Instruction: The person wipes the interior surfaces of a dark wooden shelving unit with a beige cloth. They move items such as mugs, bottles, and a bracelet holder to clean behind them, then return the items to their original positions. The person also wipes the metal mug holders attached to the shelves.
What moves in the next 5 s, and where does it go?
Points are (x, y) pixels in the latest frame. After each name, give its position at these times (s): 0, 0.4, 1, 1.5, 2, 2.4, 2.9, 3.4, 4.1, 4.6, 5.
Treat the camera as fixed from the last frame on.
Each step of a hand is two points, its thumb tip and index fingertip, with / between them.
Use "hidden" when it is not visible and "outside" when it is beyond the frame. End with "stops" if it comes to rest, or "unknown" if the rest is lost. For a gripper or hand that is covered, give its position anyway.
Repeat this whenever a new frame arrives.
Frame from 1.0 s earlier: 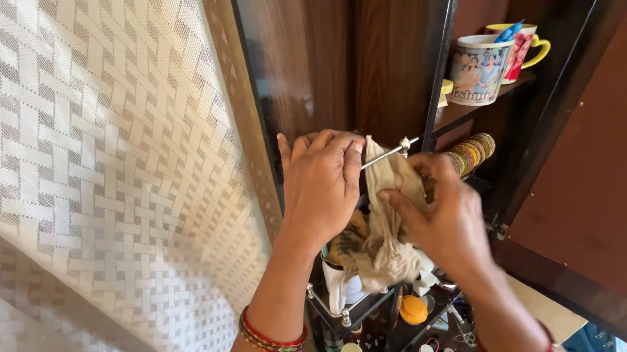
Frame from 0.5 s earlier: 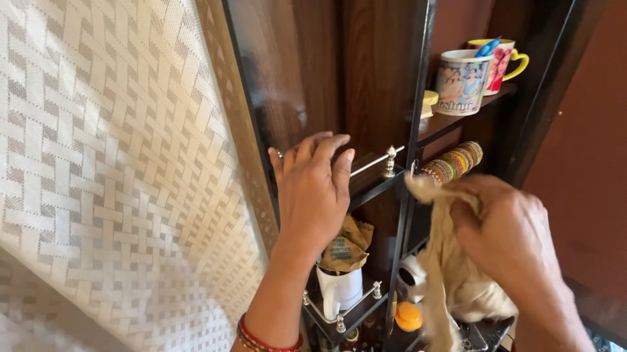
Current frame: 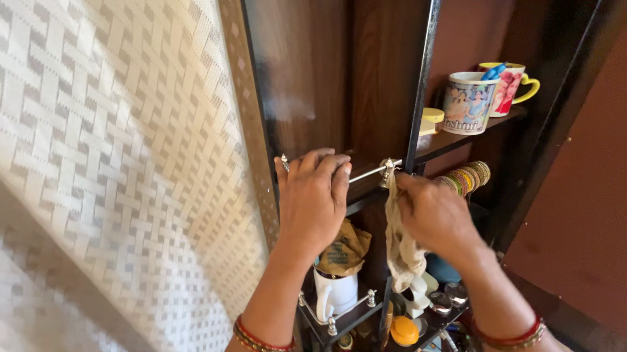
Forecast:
beige cloth: (403, 244) (456, 284) (428, 256) (415, 286) (433, 263) (399, 210) (441, 305) (388, 220) (399, 290) (400, 153) (343, 129)
left hand: (346, 168)/(345, 161) (379, 185)/(361, 161) (411, 262)/(397, 240) (404, 283)/(392, 259) (417, 252)/(405, 219) (376, 242)/(374, 221) (380, 237)/(377, 217) (394, 247)/(398, 230) (320, 256)/(319, 247) (378, 241)/(379, 224) (317, 156)/(314, 143)
right hand: (406, 197)/(401, 185) (469, 215)/(456, 206) (439, 203)/(439, 189) (428, 242)/(419, 235) (439, 219)/(429, 201) (401, 200)/(410, 183) (429, 258)/(415, 244) (435, 211)/(433, 185) (396, 252)/(396, 245) (433, 154)/(428, 134) (365, 147)/(357, 116)

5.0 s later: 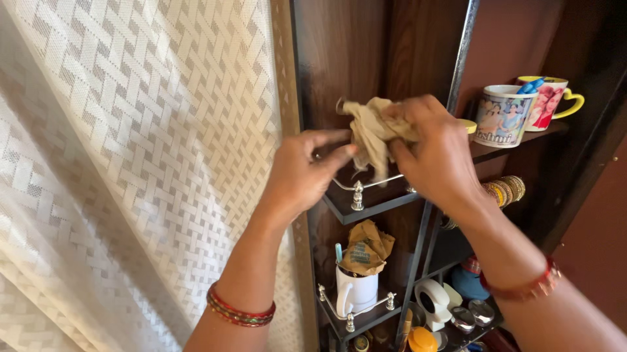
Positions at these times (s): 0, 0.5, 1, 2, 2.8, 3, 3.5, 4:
beige cloth: (373, 131) (330, 176) (338, 182) (340, 198) (319, 213) (346, 218) (348, 209) (305, 189)
left hand: (348, 154)/(346, 143) (308, 187)/(304, 173) (333, 193)/(322, 167) (345, 211)/(324, 186) (321, 246)/(313, 202) (354, 245)/(353, 212) (373, 241)/(374, 222) (317, 202)/(300, 173)
right hand: (392, 148)/(387, 120) (335, 169)/(327, 159) (347, 171)/(343, 155) (352, 134)/(341, 134) stops

